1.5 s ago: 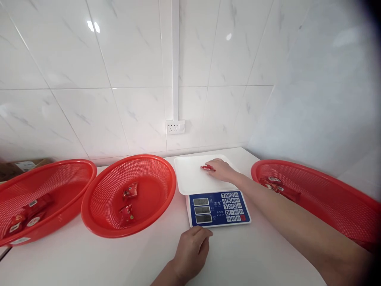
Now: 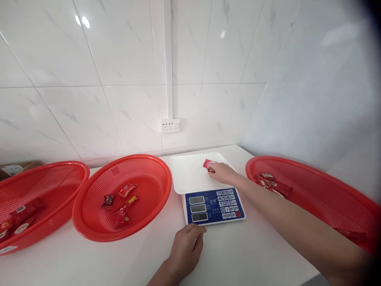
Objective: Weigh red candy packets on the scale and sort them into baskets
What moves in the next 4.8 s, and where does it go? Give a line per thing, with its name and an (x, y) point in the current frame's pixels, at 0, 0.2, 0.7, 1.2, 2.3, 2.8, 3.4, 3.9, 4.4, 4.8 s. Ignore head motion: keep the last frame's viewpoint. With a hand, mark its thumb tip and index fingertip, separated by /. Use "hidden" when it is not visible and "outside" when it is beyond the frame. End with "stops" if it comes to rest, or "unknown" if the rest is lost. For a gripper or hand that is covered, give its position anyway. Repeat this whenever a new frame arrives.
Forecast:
small red candy packet: (211, 169) (175, 165) (139, 208) (139, 208) (139, 208) (139, 208) (139, 208) (139, 208) (139, 208) hidden
pink-red and white candy packet: (208, 163) (208, 163) (210, 164) (188, 162) (135, 193) stops
square red packet with white figure: hidden hidden hidden hidden hidden hidden (277, 176) (196, 174) stops
red packet with white label: hidden hidden hidden hidden hidden hidden (277, 157) (211, 154) (207, 173) (207, 173)
bright red candy packet: hidden hidden hidden hidden hidden hidden hidden (219, 165) (238, 166) hidden
left hand: (199, 235)/(209, 233) (198, 235)/(208, 232) (198, 235)/(208, 233) (198, 235)/(208, 232) (172, 201)/(153, 189) (178, 203)/(162, 189) (179, 205)/(166, 191) (175, 208)/(167, 194) (175, 206)/(166, 193) (180, 205)/(167, 193)
right hand: (206, 171)/(205, 172) (197, 153)/(193, 147) (215, 170)/(210, 163) (191, 162)/(187, 153) (276, 199)/(270, 183) unknown

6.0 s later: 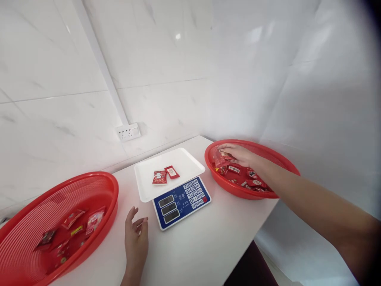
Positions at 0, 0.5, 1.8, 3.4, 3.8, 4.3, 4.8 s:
red packet with white lettering: (223, 153) (177, 159) stops
narrow red candy packet: (218, 160) (180, 168) stops
left hand: (146, 217)/(135, 207) (145, 221)/(137, 210) (172, 234)/(173, 228) (187, 241)/(190, 237) (188, 241)/(190, 238) (188, 241)/(191, 238) (186, 246)/(191, 239)
right hand: (221, 150)/(218, 149) (179, 165)/(175, 160) (204, 188)/(201, 182) (250, 184)/(245, 182) (247, 168)/(242, 168) unknown

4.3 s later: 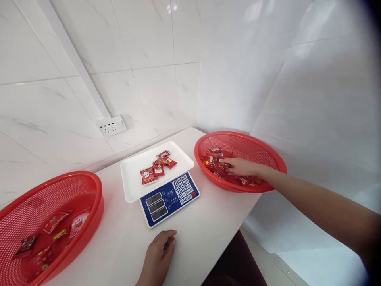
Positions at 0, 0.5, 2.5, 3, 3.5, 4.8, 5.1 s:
dark red patterned candy packet: hidden (193, 154) (169, 162) stops

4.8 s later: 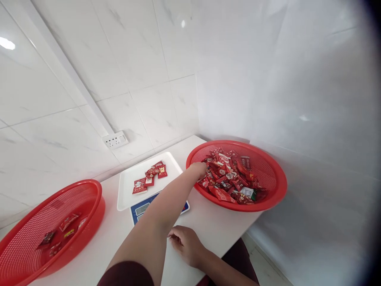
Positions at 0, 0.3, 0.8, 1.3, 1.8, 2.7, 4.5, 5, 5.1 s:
small red packet with round emblem: hidden hidden hidden hidden (222, 161) (180, 173) (161, 182) stops
right hand: (172, 239)/(166, 240) (172, 239)/(166, 241) (172, 239)/(166, 239) (171, 239)/(166, 238) (175, 240)/(173, 247) (171, 241)/(166, 242) unknown

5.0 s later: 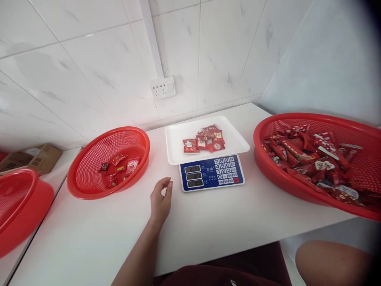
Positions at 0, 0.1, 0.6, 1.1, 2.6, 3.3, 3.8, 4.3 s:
round red plastic basket: (109, 162) (109, 162) (109, 162) (109, 162) (82, 160) (39, 180) (0, 204) (0, 204)
round red plastic basket: (19, 208) (19, 208) (19, 208) (19, 208) (19, 208) (99, 225) (117, 163) (121, 166)
left hand: (171, 183)/(170, 179) (170, 183)/(170, 179) (171, 182)/(171, 179) (152, 175)/(149, 166) (78, 176)/(79, 173) (76, 176)/(61, 181) (89, 181)/(87, 165) (95, 187)/(82, 187)

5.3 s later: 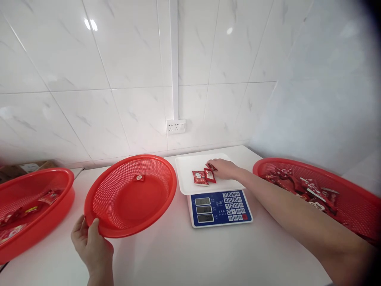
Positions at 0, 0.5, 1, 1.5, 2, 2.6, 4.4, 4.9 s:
round red plastic basket: (131, 195) (131, 195) (132, 195) (132, 195) (132, 194) (132, 194) (138, 180) (138, 180)
square red packet with white figure: (200, 177) (200, 177) (200, 177) (196, 178) (170, 169) (155, 186) stops
red packet with white label: (210, 175) (208, 175) (204, 165) (126, 189) stops
red packet with white lettering: hidden hidden hidden (215, 165) (210, 163) (203, 162) (139, 195) (139, 195)
narrow red candy packet: hidden hidden hidden (224, 173) (217, 172) (209, 171) hidden hidden
dark red patterned candy packet: (210, 166) (135, 215) (135, 215) (135, 215) (135, 215) (135, 215) hidden hidden
right hand: (213, 171)/(206, 167) (203, 181)/(196, 168) (202, 168)/(197, 160) (196, 183)/(192, 176) (203, 166)/(205, 157) (199, 154)/(198, 162) unknown

